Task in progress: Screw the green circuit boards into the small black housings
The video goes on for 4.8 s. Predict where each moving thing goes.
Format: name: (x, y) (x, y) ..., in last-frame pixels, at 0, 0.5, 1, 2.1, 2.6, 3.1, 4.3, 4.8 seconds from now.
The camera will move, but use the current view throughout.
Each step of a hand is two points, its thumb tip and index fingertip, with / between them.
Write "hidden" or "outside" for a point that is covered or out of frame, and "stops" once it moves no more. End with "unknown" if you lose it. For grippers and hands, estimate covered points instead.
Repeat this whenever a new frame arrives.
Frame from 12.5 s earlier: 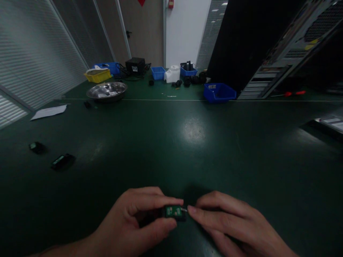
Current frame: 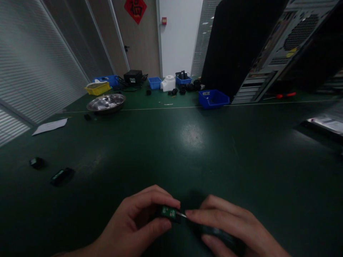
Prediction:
small black housing: (169, 214) (169, 216) (170, 216) (170, 208) (175, 213) (176, 206) (175, 216) (175, 215)
green circuit board: (168, 212) (168, 215) (168, 214) (167, 207) (176, 214) (172, 210) (172, 218) (173, 217)
left hand: (173, 224)/(182, 210) (174, 230)/(181, 211) (178, 227)/(183, 212) (173, 219)/(177, 207) (172, 211)/(179, 198) (170, 211)/(178, 200) (169, 217)/(177, 213) (171, 215)/(178, 213)

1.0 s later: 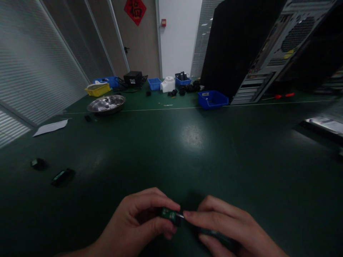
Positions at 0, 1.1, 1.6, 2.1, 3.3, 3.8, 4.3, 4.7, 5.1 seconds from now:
small black housing: (170, 216) (170, 208) (175, 212) (175, 205) (175, 215) (175, 215) (175, 217) (174, 204) (159, 179)
green circuit board: (168, 214) (167, 207) (176, 214) (172, 210) (172, 218) (173, 217) (174, 218) (169, 219) (140, 226)
dark green-handled screwdriver: (211, 233) (213, 231) (213, 230) (213, 229) (212, 233) (213, 232) (214, 234) (213, 237) (217, 209)
left hand: (178, 226)/(183, 212) (173, 218)/(177, 207) (172, 210)/(179, 198) (170, 210)/(178, 199) (169, 216)/(177, 212) (170, 214)/(178, 212) (171, 215)/(179, 213) (170, 215)/(180, 200) (154, 181)/(162, 176)
right hand: (203, 233)/(178, 216) (207, 238)/(186, 215) unknown

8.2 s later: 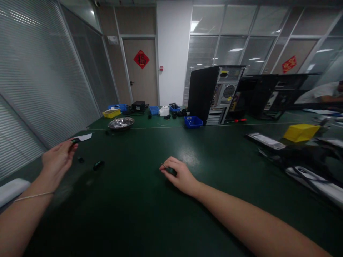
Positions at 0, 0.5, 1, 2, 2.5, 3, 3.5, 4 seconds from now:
small black housing: (75, 142) (70, 141) (97, 149) (152, 167) stops
left hand: (76, 136)/(78, 134) (65, 137)/(67, 135) unknown

